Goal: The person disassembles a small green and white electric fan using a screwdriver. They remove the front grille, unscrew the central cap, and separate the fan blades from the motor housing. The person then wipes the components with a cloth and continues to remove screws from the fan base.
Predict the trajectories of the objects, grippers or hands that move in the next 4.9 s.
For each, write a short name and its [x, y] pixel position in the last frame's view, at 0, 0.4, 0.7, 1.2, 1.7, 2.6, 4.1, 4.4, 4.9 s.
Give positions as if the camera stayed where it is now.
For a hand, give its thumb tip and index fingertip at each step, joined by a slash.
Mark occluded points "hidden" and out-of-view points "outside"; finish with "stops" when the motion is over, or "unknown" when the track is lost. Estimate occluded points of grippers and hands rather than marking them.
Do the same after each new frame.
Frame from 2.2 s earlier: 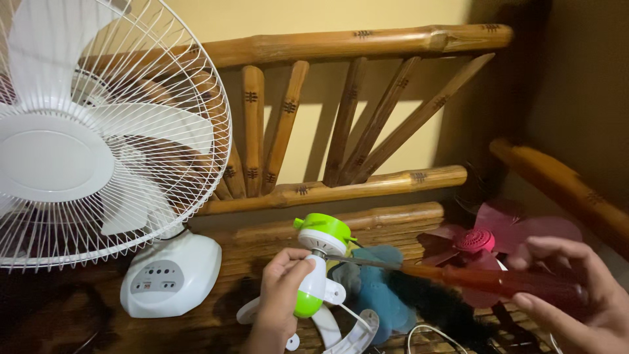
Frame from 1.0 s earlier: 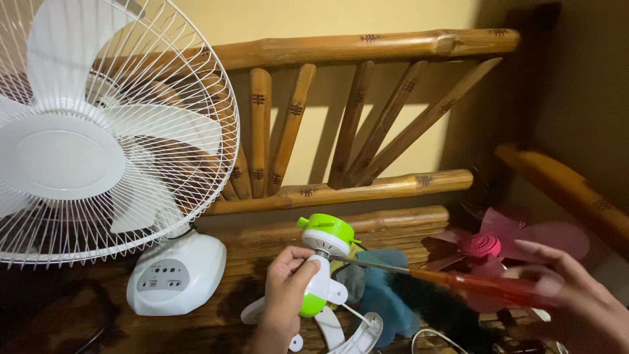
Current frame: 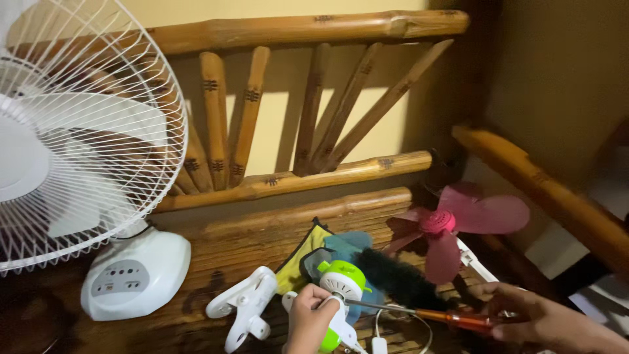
small green and white fan motor housing: [337, 298] [339, 301] [333, 299] [306, 289] [294, 283] [336, 257] [288, 226] [297, 242] [316, 250]
orange-handled screwdriver: [442, 317] [439, 321] [446, 321] outside [447, 339] hidden [408, 331] [408, 331] [405, 323]
green plastic cap: [328, 340] [331, 340] [326, 340] [296, 332] [280, 325] [338, 312] [387, 273] [378, 285] [372, 306]
left hand: [336, 301]/[331, 299] [336, 304]/[331, 302] [331, 303]/[325, 303] [305, 293]/[297, 294] [295, 285]/[287, 286] [326, 269]/[327, 265] [284, 224]/[308, 227] [288, 236]/[313, 236] [306, 239]/[334, 254]
right hand: [492, 322]/[487, 299] [488, 336]/[480, 322] [497, 342]/[485, 323] outside/[460, 344] [492, 353]/[476, 330] [336, 336]/[353, 270] [360, 282]/[378, 258] [374, 300]/[365, 269] [378, 313]/[382, 287]

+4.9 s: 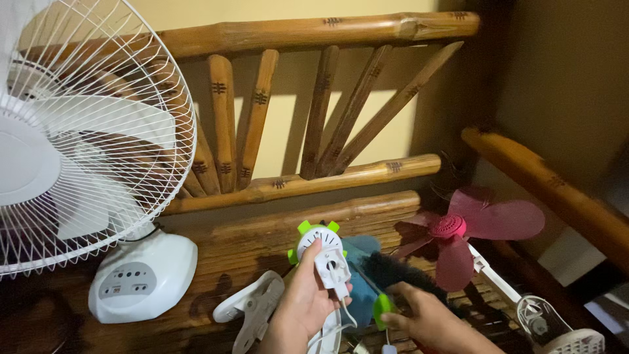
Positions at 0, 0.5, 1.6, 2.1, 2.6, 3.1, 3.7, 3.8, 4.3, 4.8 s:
small green and white fan motor housing: [324, 254] [320, 258] [293, 256] [292, 256] [292, 257] [287, 254] [292, 259] [294, 258] [292, 259] [288, 259]
orange-handled screwdriver: [414, 329] [411, 325] [419, 284] [418, 283] [417, 284] [419, 280] [418, 295] [419, 293] [424, 276] [411, 285]
green plastic cap: [382, 311] [378, 333] stops
left hand: [315, 243]/[343, 258] [314, 248]/[338, 264] [295, 243]/[314, 257] [298, 243]/[314, 255] [298, 243]/[314, 254] [300, 240]/[312, 253] [305, 244]/[312, 259] [304, 246]/[302, 258] [308, 246]/[314, 263] [300, 245]/[299, 262]
right hand: [386, 318]/[390, 292] [420, 343]/[427, 329] [466, 313]/[459, 283] [463, 311]/[457, 285] [460, 311]/[453, 282] [473, 295]/[458, 277] [465, 327]/[456, 289] [473, 322]/[462, 284] [481, 283]/[484, 279] [459, 304]/[454, 285]

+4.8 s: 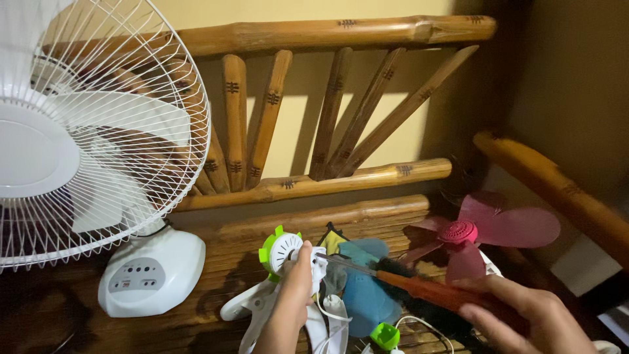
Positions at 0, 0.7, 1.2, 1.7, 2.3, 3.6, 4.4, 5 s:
small green and white fan motor housing: [294, 258] [311, 269] [324, 289] [308, 296] [343, 289] [312, 280] [324, 284] [328, 281]
orange-handled screwdriver: [418, 287] [439, 283] [455, 292] [423, 304] [467, 306] [377, 299] [437, 331] [421, 331]
left hand: [306, 244]/[305, 261] [323, 257]/[328, 273] [340, 281]/[341, 300] [325, 284]/[329, 298] [366, 288]/[341, 296] [322, 269]/[338, 281] [339, 276]/[346, 287] [342, 271]/[349, 282]
right hand: [466, 307]/[461, 288] [493, 288]/[491, 250] [519, 276]/[515, 256] [468, 300]/[468, 292] [533, 298]/[526, 288] [377, 336]/[390, 310] [425, 349]/[430, 342] outside/[375, 353]

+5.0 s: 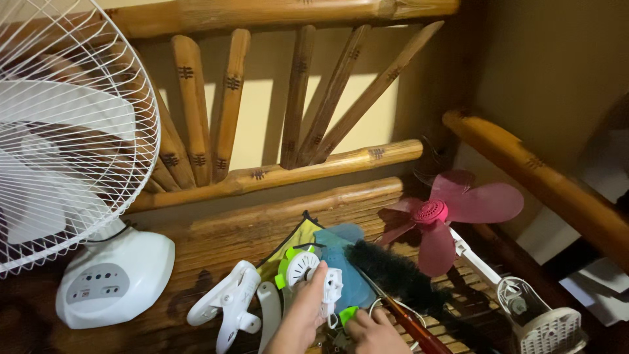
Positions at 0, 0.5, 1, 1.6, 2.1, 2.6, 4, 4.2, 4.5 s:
small green and white fan motor housing: [311, 275] [317, 278] [318, 278] [331, 275] [335, 277] [330, 268] [308, 264] [305, 262] [311, 261]
orange-handled screwdriver: [404, 319] [404, 319] [404, 319] [404, 319] [404, 319] [404, 319] [404, 319] [404, 319] [418, 314]
left hand: [324, 264]/[332, 275] [329, 267]/[335, 276] [330, 270]/[341, 282] [346, 270]/[348, 280] [349, 266]/[358, 277] [341, 257]/[354, 268] [318, 252]/[327, 259] [315, 250]/[329, 259] [320, 250]/[334, 260]
right hand: [356, 353]/[361, 345] [360, 351]/[357, 342] [368, 329]/[365, 318] [360, 279]/[363, 279] [362, 280]/[368, 278] [356, 270]/[359, 269] [405, 298]/[407, 298] [434, 314]/[439, 310] [425, 346]/[427, 324]

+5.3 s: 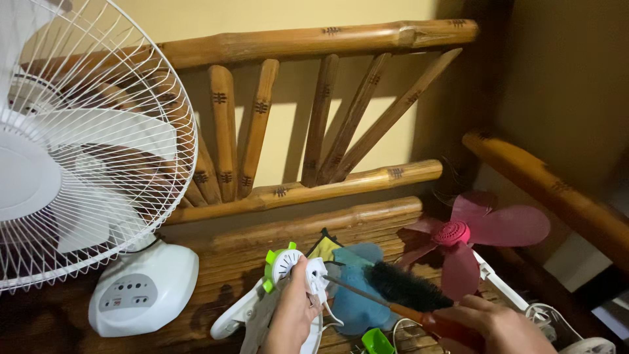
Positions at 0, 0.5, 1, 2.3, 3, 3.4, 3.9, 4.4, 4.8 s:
orange-handled screwdriver: [416, 316] [416, 314] [411, 323] [415, 295] [415, 287] [417, 284] [419, 283] [423, 285] [431, 287]
right hand: [448, 342]/[440, 317] [450, 341]/[440, 314] [453, 342]/[451, 339] [475, 306]/[478, 290] [485, 299]/[479, 287] [478, 296]/[489, 266] [479, 281]/[484, 255] [486, 280]/[485, 260] [496, 295]/[485, 279]

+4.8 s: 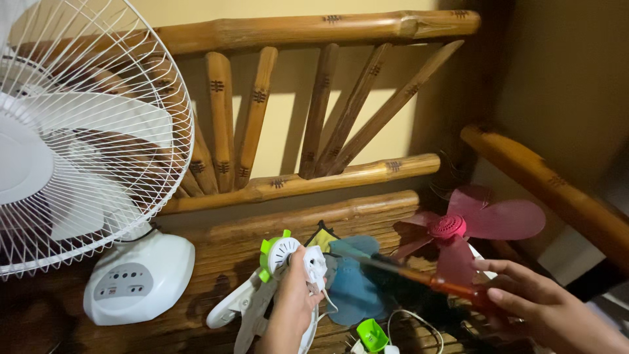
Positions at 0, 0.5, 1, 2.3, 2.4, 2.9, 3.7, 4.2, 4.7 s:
small green and white fan motor housing: [293, 260] [302, 268] [332, 275] [314, 271] [316, 273] [321, 269] [285, 256] [289, 254] [291, 253]
orange-handled screwdriver: [428, 280] [413, 315] hidden [405, 315] [405, 316] [409, 322] [420, 281] [406, 295] [404, 296]
left hand: [300, 250]/[315, 257] [312, 256]/[327, 265] [342, 266]/[358, 275] [319, 259]/[336, 269] [321, 261]/[338, 269] [319, 259]/[337, 267] [279, 242]/[305, 247] [285, 245]/[309, 246] [288, 246]/[310, 247]
right hand: [492, 289]/[481, 273] [433, 337]/[429, 315] [373, 305]/[376, 295] [376, 327]/[380, 320] [375, 326]/[379, 321] [429, 333]/[439, 322] [472, 319]/[476, 299] [455, 328]/[455, 290] [454, 329]/[446, 286]

